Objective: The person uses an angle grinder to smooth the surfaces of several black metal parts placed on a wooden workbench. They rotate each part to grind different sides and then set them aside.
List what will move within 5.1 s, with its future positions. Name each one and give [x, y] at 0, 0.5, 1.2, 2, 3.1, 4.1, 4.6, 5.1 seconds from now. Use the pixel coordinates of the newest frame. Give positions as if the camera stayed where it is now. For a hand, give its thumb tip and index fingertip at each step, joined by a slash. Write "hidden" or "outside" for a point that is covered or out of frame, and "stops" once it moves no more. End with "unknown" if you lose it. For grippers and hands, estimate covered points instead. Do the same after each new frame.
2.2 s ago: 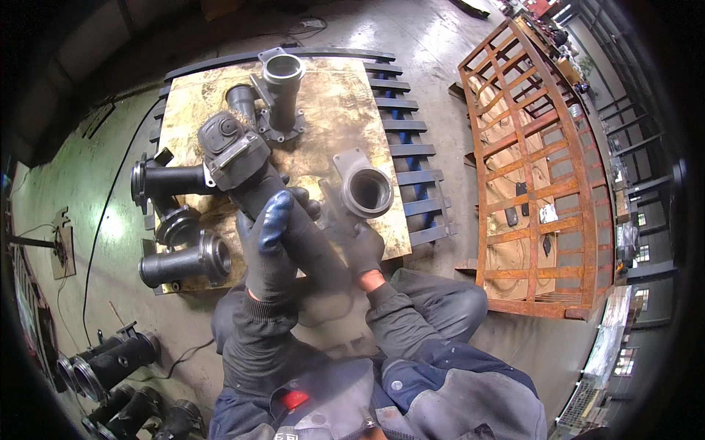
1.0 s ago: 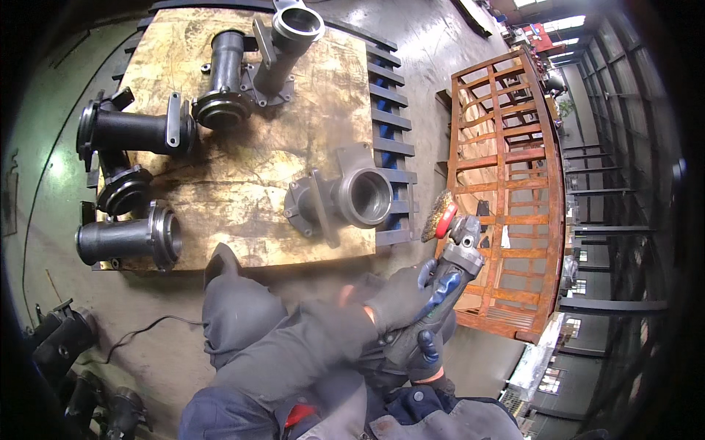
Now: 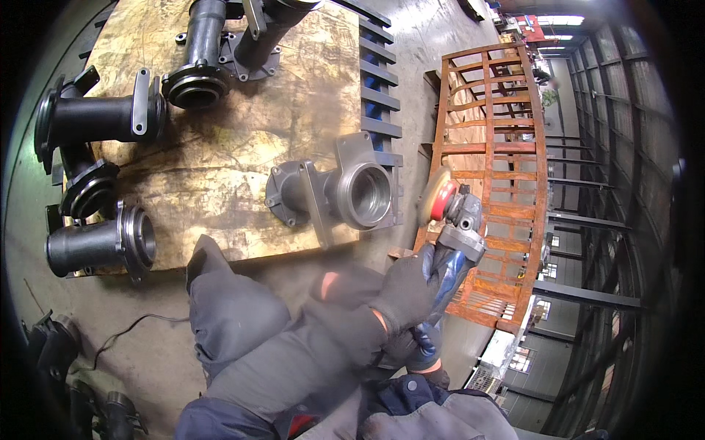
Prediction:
angle grinder with red wire brush: [451, 262] [435, 264] [401, 256] [403, 280] [402, 242] [400, 281] [413, 238] [404, 265]
left hand: [448, 276]/[432, 255] [453, 288]/[428, 270] [423, 265]/[408, 261] [428, 297]/[412, 282] [430, 259]/[410, 245] [425, 297]/[408, 280] [434, 248]/[417, 244] [431, 283]/[417, 266]
right hand: [409, 330]/[407, 316] [400, 322]/[435, 280] [390, 301]/[403, 260] [402, 331]/[406, 290] [399, 298]/[405, 241] [398, 333]/[405, 285] [405, 287]/[414, 239] [397, 318]/[408, 263]

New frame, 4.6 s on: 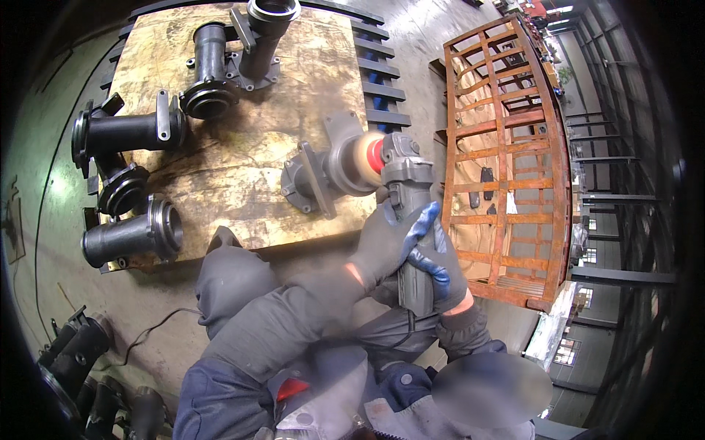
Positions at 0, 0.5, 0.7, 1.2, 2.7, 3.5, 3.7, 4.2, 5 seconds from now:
angle grinder with red wire brush: [411, 203] [407, 232] [409, 243] [416, 252] [363, 242] [387, 159] [387, 158] [415, 200] [417, 247]
left hand: [430, 208]/[418, 210] [432, 245]/[420, 232] [434, 259]/[422, 248] [431, 266]/[416, 260] [386, 256]/[373, 240] [389, 197]/[360, 178] [390, 199]/[361, 179] [418, 222]/[407, 217] [424, 256]/[412, 266]
right hand: [407, 252]/[417, 207] [406, 288]/[416, 234] [410, 297]/[415, 252] [408, 301]/[421, 266] [379, 301]/[369, 240] [387, 194]/[390, 150] [389, 195]/[389, 153] [411, 232]/[418, 193] [410, 293]/[417, 253]

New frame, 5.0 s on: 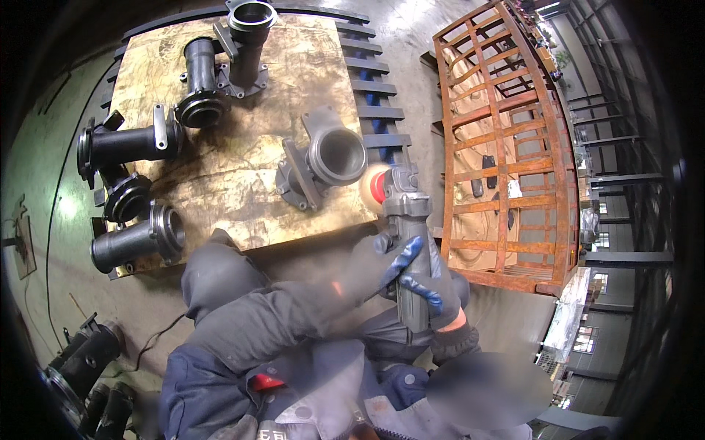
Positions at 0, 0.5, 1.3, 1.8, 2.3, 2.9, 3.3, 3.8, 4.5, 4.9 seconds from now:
angle grinder with red wire brush: [410, 233] [401, 248] [425, 220] [444, 183] [450, 180] [457, 192] [430, 206] [368, 235] [349, 213] [347, 211]
black flanged metal tube: [321, 165] [321, 165] [321, 165] [303, 165] [293, 168] [266, 188] [272, 194] [271, 181] [277, 183] [277, 184]
left hand: [417, 242]/[407, 254] [409, 265]/[403, 262] [421, 246]/[414, 220] [273, 143]/[282, 155] [279, 143]/[274, 155] [317, 162]/[292, 161] [233, 178]/[217, 188] [219, 155]/[214, 183] [227, 157]/[223, 177] [230, 162]/[223, 182]
right hand: [405, 281]/[410, 240] [400, 301]/[400, 248] [415, 255]/[413, 215] [441, 183]/[434, 168] [445, 183]/[438, 170] [450, 199]/[444, 186] [421, 213]/[417, 198] [359, 251]/[358, 224] [339, 228]/[339, 206] [335, 224]/[335, 203]

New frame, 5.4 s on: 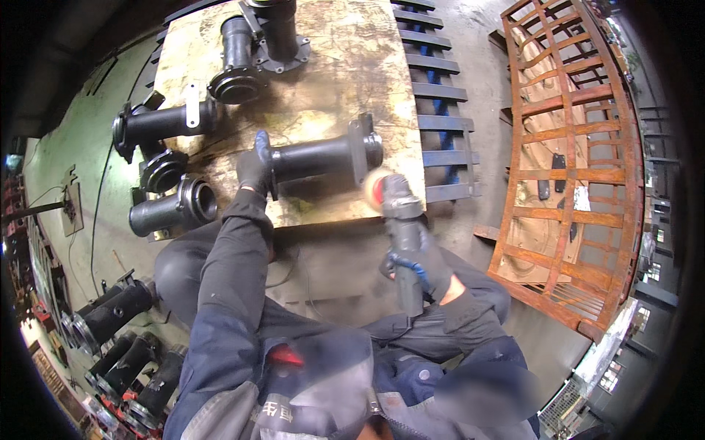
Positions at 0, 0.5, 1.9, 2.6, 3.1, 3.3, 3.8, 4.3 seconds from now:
angle grinder with red wire brush: [404, 235] [452, 195] [498, 196] [484, 204] [430, 215] [418, 200] [392, 212] [405, 189]
black flanged metal tube: [319, 159] [312, 170] [314, 148] [331, 145] [334, 153] stops
left hand: [263, 131]/[263, 157] [244, 156]/[265, 159] [336, 164]/[335, 157] [346, 194]/[353, 160] [429, 235]/[435, 214] [423, 205]/[434, 205] [401, 222]/[419, 217] [407, 188]/[425, 196]
right hand: [393, 255]/[398, 228] [438, 213]/[440, 191] [479, 210]/[476, 200] [467, 222]/[468, 198] [419, 255]/[419, 206] [410, 240]/[403, 204] [390, 259]/[383, 214] [404, 228]/[404, 202]

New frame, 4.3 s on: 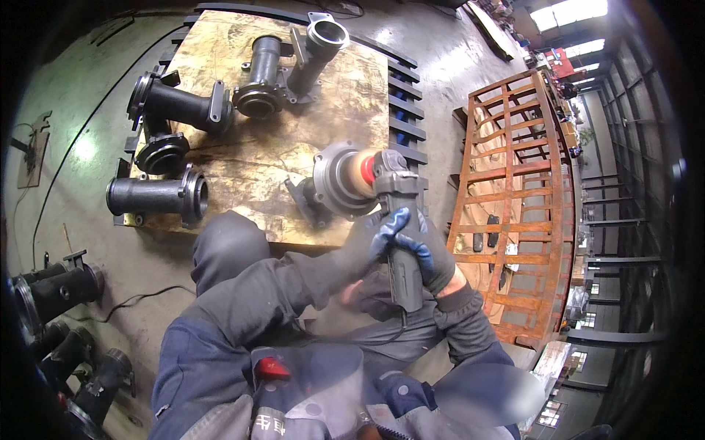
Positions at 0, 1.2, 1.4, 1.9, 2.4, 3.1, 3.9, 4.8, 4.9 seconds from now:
angle grinder with red wire brush: [400, 217] [411, 246] [405, 264] [382, 280] [349, 249] [364, 164] [435, 178] [399, 156] [394, 154]
left hand: [404, 215]/[411, 224] [416, 245]/[420, 261] [412, 265]/[415, 273] [383, 294]/[388, 291] [349, 264]/[354, 266] [360, 227]/[359, 212] [360, 189]/[295, 181] [393, 223]/[382, 203] [396, 214]/[387, 196]
right hand: [397, 244]/[397, 226] [409, 264]/[404, 245] [399, 288]/[398, 258] [377, 308]/[368, 273] [341, 284]/[332, 246] [351, 179]/[353, 156] [430, 188]/[416, 186] [393, 177]/[386, 153] [391, 176]/[380, 149]

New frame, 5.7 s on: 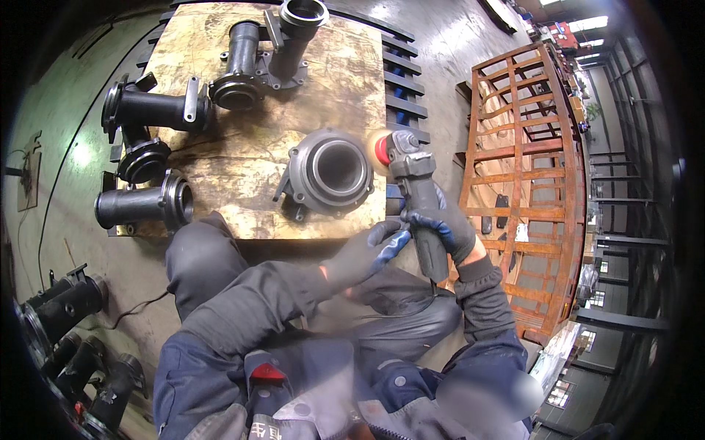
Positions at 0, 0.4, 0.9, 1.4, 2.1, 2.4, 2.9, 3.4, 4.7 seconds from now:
angle grinder with red wire brush: [420, 195] [416, 247] [387, 278] [396, 275] [370, 281] [357, 277] [335, 232] [419, 201] [409, 195]
left hand: [402, 240]/[405, 231] [411, 257]/[414, 263] [392, 287]/[397, 287] [398, 286]/[403, 281] [374, 295]/[379, 290] [360, 292]/[369, 287] [333, 247]/[344, 239] [389, 268]/[396, 221] [400, 255]/[395, 214]
right hand: [412, 215]/[410, 188] [411, 272]/[405, 239] [381, 308]/[374, 269] [383, 307]/[383, 265] [365, 318]/[356, 271] [349, 316]/[343, 268] [328, 267]/[316, 223] [408, 213]/[408, 190] [397, 205]/[400, 188]

